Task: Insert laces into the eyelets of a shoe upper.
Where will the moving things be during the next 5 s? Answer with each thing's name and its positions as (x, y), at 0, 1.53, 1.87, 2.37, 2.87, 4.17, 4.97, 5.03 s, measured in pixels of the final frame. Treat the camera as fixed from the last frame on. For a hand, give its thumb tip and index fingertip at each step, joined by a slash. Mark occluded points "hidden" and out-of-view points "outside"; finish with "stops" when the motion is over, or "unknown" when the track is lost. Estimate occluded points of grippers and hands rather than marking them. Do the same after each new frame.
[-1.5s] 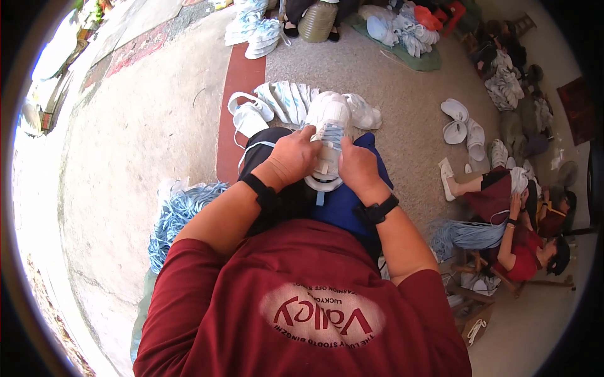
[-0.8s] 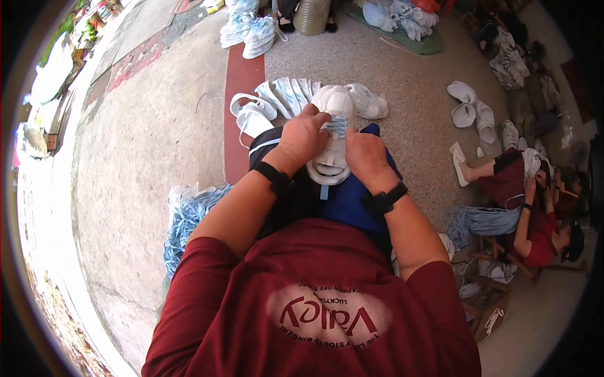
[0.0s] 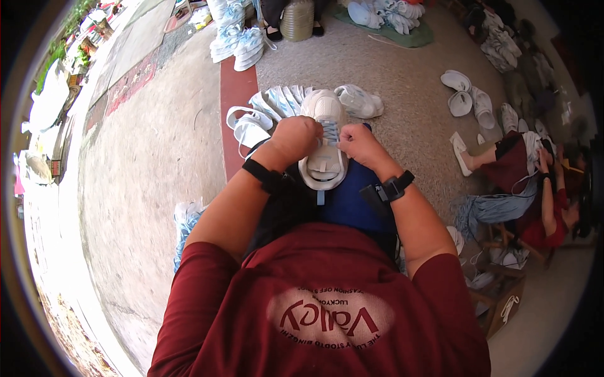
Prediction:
stack of white shoe uppers with blue stripes: (323, 139) (323, 138) (323, 138) (323, 138) (323, 138) (321, 138) (323, 124) (323, 122)
left hand: (312, 140)/(316, 138) (261, 156)/(260, 149) (198, 186)/(198, 186) (181, 237)/(182, 237) (233, 189)/(233, 192) (306, 147)/(300, 152) (332, 143)/(329, 142) (333, 144)/(330, 142)
right hand: (338, 146)/(345, 147) (378, 162)/(383, 164) (424, 200)/(424, 205) (435, 258)/(432, 260) (401, 212)/(403, 215) (336, 142)/(342, 144) (340, 147)/(340, 144) (340, 146)/(340, 143)

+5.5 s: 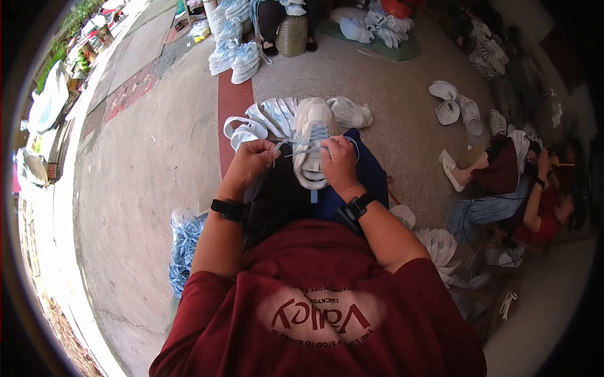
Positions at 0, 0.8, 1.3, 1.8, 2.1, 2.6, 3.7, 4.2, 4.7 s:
left hand: (277, 153)/(275, 154) (305, 141)/(305, 139) (301, 140)/(301, 137) (273, 150)/(275, 140) (197, 170)/(197, 163) (155, 205)/(156, 205) (304, 141)/(301, 139) (307, 146)/(303, 144) (308, 149)/(304, 145)
right hand: (323, 148)/(324, 146) (321, 154)/(315, 145) (323, 155)/(321, 141) (323, 155)/(322, 147) (315, 156)/(314, 149) (313, 155)/(315, 144) (311, 155)/(314, 147) (312, 153)/(312, 146) (349, 179)/(349, 182)

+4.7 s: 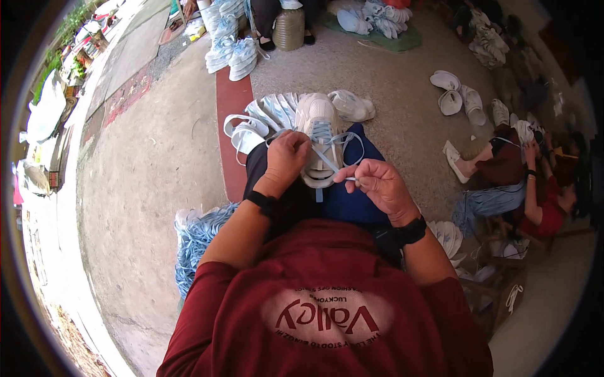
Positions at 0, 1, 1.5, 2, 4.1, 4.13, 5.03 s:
left hand: (311, 146)/(307, 142) (195, 185)/(195, 184) (282, 168)/(283, 174) (310, 152)/(315, 156) (302, 141)/(299, 139) (301, 141)/(299, 140) (324, 158)/(321, 154)
right hand: (355, 176)/(355, 180) (439, 190)/(438, 186) (355, 168)/(358, 168) (335, 147)/(343, 150) (318, 158)/(315, 148) (318, 158)/(315, 148) (346, 177)/(346, 177)

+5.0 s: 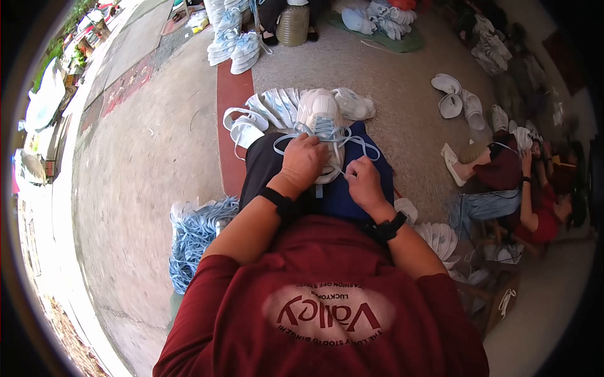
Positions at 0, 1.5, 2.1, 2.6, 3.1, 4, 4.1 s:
stack of white shoe uppers with blue stripes: (321, 132) (322, 135) (330, 131) (331, 127) (457, 177) (409, 213) (411, 212)
light blue shoelace: (327, 134) (335, 131) (361, 119) (349, 125) hidden hidden hidden
left hand: (326, 154)/(323, 151) (284, 148)/(283, 148) (304, 142)/(306, 147) (288, 141)/(291, 137) (297, 146)/(297, 134) (295, 157)/(293, 152) (298, 158)/(296, 154)
right hand: (347, 175)/(348, 175) (321, 181)/(317, 163) (355, 164)/(352, 148) (328, 173)/(325, 156) (446, 212)/(452, 195) (393, 236)/(398, 230) (396, 238)/(402, 231)

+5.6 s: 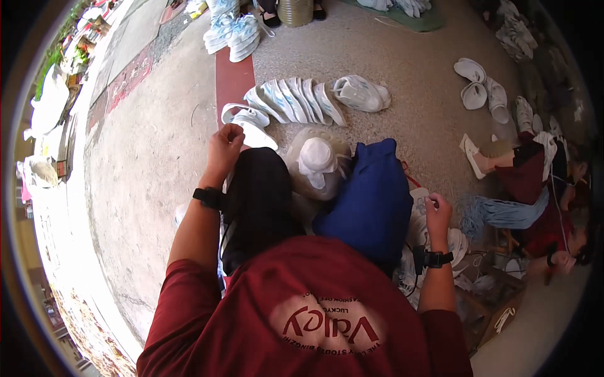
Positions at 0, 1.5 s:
unlaced white shoe upper: (249, 126) (261, 139)
right hand: (427, 199)/(429, 197) (392, 145)/(402, 144)

